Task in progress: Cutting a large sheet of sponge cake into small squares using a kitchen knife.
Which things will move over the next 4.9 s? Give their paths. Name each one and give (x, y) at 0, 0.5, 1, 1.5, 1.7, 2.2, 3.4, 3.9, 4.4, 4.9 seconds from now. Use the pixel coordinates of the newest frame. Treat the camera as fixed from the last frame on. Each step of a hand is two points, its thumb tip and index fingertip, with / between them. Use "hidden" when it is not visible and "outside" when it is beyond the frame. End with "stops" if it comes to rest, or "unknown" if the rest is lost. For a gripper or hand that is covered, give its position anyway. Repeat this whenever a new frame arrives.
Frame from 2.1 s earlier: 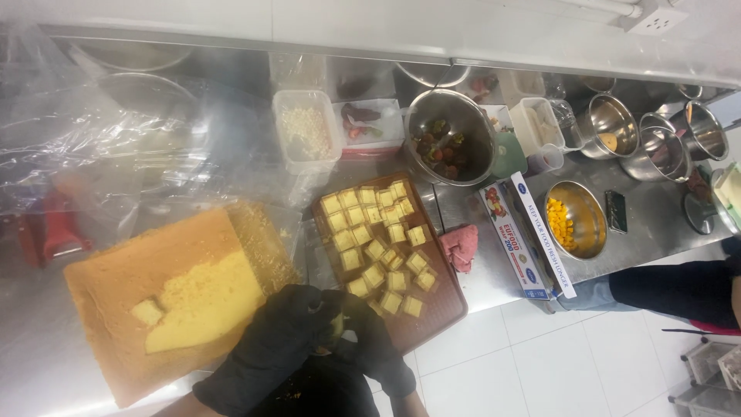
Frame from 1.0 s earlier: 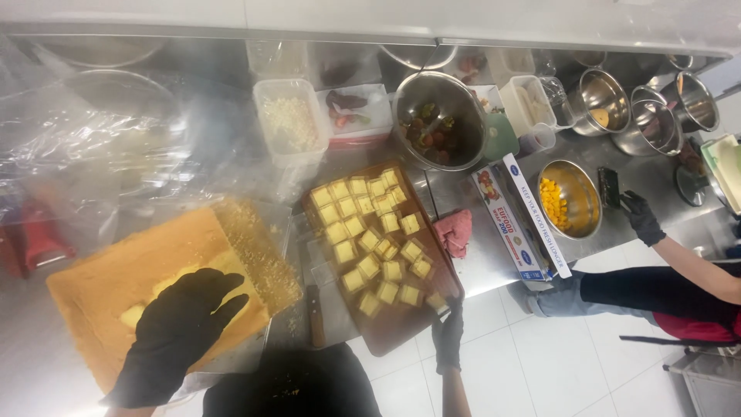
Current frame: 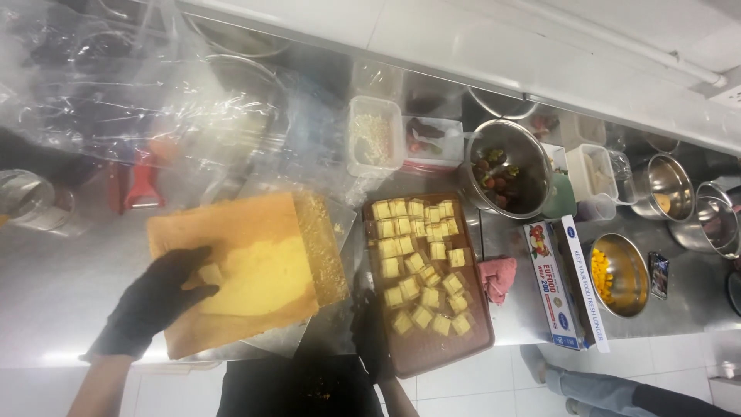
long kitchen knife with wooden handle: (360, 276) (366, 281) (338, 268) (301, 242) (303, 242) (307, 240) (316, 243) (322, 265) (327, 281) (328, 261)
small sponge cake square: (211, 275) (258, 270) (325, 239) stops
left hand: (215, 288)/(210, 254) (255, 279)/(261, 259) (289, 217)/(292, 209) (287, 219)/(285, 200) (288, 221)/(286, 202) (293, 229)/(285, 199) stops
right hand: (367, 302)/(355, 299) (384, 326)/(373, 323) (342, 341)/(347, 314) (323, 322)/(327, 299) (323, 322)/(327, 299) (325, 318)/(331, 297) (330, 331)/(332, 304) unknown

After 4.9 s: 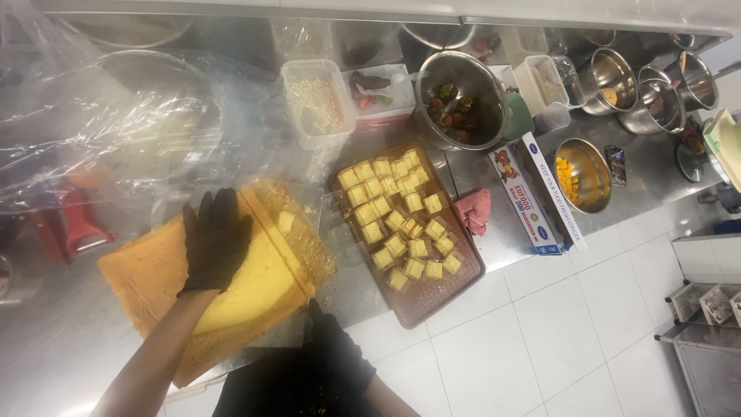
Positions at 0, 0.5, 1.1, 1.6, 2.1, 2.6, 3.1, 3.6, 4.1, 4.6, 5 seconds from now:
long kitchen knife with wooden handle: (287, 255) (284, 245) (283, 249) (293, 254) (347, 237) (341, 219) (245, 198) (268, 270) (300, 284) (291, 280) (292, 281)
long strip of sponge cake: hidden (287, 240) (291, 241) (301, 236) (303, 255) (284, 269) (208, 312) (165, 334) (172, 329) stops
left hand: (248, 221)/(233, 196) (250, 220)/(234, 193) (248, 220)/(231, 191) (249, 221)/(232, 191) (284, 212)/(301, 206) (259, 235)/(255, 236) (182, 340)/(171, 302) (243, 271)/(225, 250) (246, 267)/(225, 247) stops
right hand: (322, 321)/(310, 314) (321, 324)/(320, 303) (310, 296)/(313, 288) (326, 314)/(325, 298) (325, 296)/(345, 267) (322, 292)/(345, 250) (272, 266)/(271, 223) (319, 327)/(313, 295) (343, 318)/(330, 305) (336, 320)/(325, 301) (343, 318)/(332, 299)

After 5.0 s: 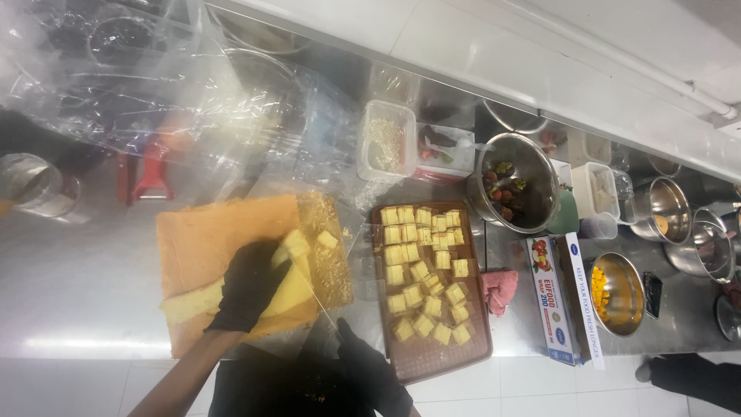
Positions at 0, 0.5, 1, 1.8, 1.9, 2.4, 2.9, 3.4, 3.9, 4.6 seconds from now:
long kitchen knife with wooden handle: (315, 297) (328, 276) (309, 293) (322, 304) (320, 303) (333, 273) (315, 288) (310, 285) (306, 287) (299, 297)
long strip of sponge cake: (218, 294) (228, 294) (236, 285) (240, 284) (238, 285) (254, 277) (277, 260) (277, 259) (270, 261) (253, 272)
left hand: (287, 263)/(277, 244) (298, 255)/(284, 233) (287, 269)/(276, 246) (286, 265)/(275, 245) (286, 265)/(274, 245) (311, 264)/(291, 227) (288, 269)/(281, 243) (285, 267)/(276, 243) (279, 268)/(270, 246) (259, 289)/(242, 256)
right hand: (349, 351)/(344, 329) (351, 348)/(351, 322) (348, 349)/(336, 333) (356, 362)/(351, 337) (354, 353)/(347, 335) (365, 349)/(359, 327) (362, 347)/(350, 330) (346, 359)/(342, 325) (339, 351)/(337, 319) (343, 339)/(331, 336)

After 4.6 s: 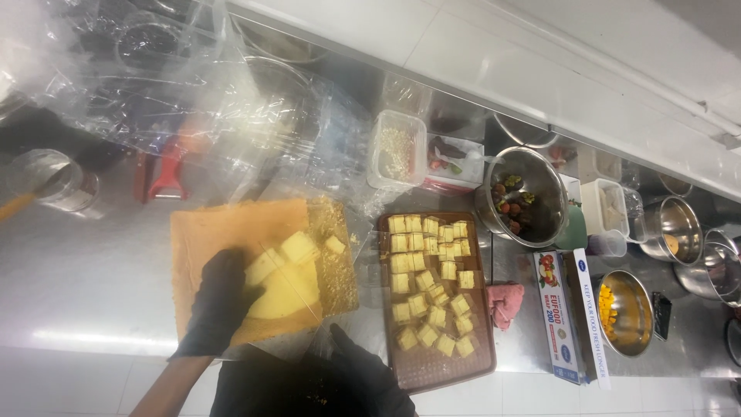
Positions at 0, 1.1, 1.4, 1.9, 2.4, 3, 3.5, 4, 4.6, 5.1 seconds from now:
long kitchen knife with wooden handle: (302, 297) (294, 301) (295, 300) (300, 300) (287, 309) (290, 311) (375, 291) (362, 264) (370, 273) (392, 282)
small sponge cake end piece: hidden hidden hidden hidden hidden hidden (217, 276) (320, 296) (350, 321) (375, 327)
left hand: (263, 287)/(249, 253) (262, 277)/(250, 257) (258, 276)/(247, 257) (252, 276)/(253, 243) (251, 284)/(261, 267) (250, 285)/(267, 272) (214, 278)/(227, 261) (314, 303)/(323, 273) (342, 324)/(352, 302) (370, 330)/(385, 315)
right hand: (344, 341)/(332, 337) (341, 363)/(333, 333) (342, 358)/(336, 329) (344, 374)/(345, 332) (346, 374)/(341, 341) (349, 373)/(342, 341) (378, 362)/(380, 343) (347, 321)/(356, 308) (360, 311)/(388, 297) (365, 348)/(389, 313)

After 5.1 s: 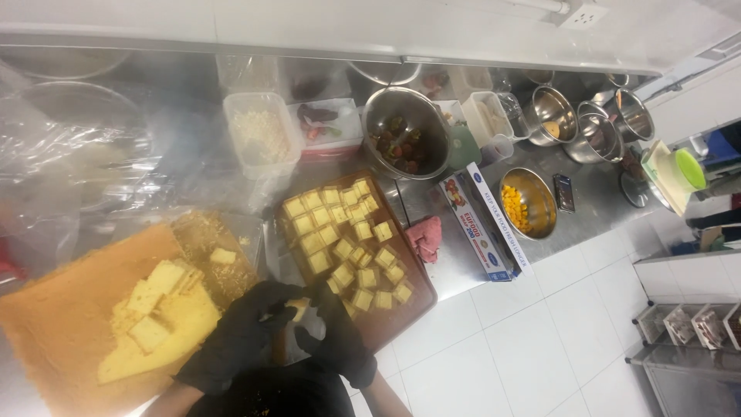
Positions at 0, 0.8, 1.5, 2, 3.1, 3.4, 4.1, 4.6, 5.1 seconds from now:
small sponge cake square: (223, 256) (223, 256) (223, 256) (223, 256) (223, 256) (223, 256) (256, 240) (272, 276) (273, 279)
small sponge cake end piece: (298, 308) (300, 305) (302, 303) (302, 299) (280, 330) (275, 338) (230, 290) (265, 285) (267, 285)
left hand: (291, 315)/(300, 293) (299, 312)/(304, 304) (307, 310)/(307, 286) (315, 302)/(312, 283) unknown
right hand: (299, 331)/(308, 288) (312, 344)/(315, 292) (315, 335)/(318, 298) (311, 336)/(316, 297) unknown

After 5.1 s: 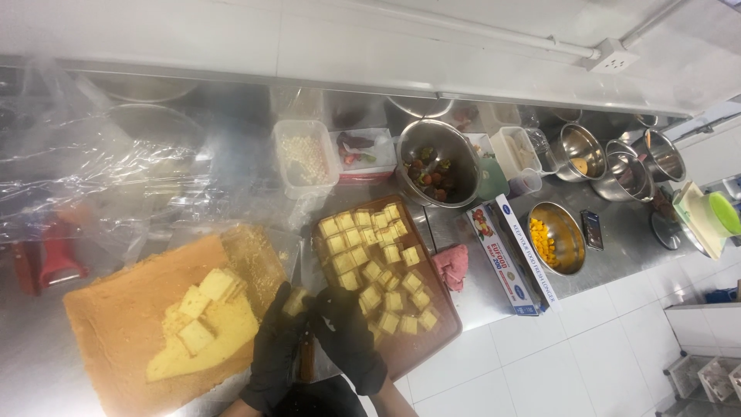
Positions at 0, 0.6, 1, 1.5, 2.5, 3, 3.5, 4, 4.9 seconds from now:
small sponge cake square: (299, 300) (314, 306) (316, 305) (333, 333) (420, 332) stops
small sponge cake end piece: (292, 306) (304, 316) (307, 314) (321, 341) hidden hidden hidden hidden hidden
small sponge cake square: (230, 288) (230, 288) (230, 288) (230, 288) (230, 288) (224, 272) (335, 312) (343, 332) (340, 341)
left hand: (301, 319)/(286, 289) (316, 332)/(302, 294) (315, 333)/(304, 294) (325, 362)/(327, 322) (220, 301)/(216, 256) (225, 286)/(210, 251) (327, 332)/(335, 292) (333, 350)/(353, 310) (324, 343)/(327, 326)
right hand: (311, 315)/(310, 299) (321, 311)/(324, 298) (324, 310)/(324, 300) (333, 342)/(335, 328) (350, 333)/(357, 311) (328, 282)/(328, 260) (334, 335)/(337, 295) (335, 351)/(336, 309) (324, 363)/(327, 319)

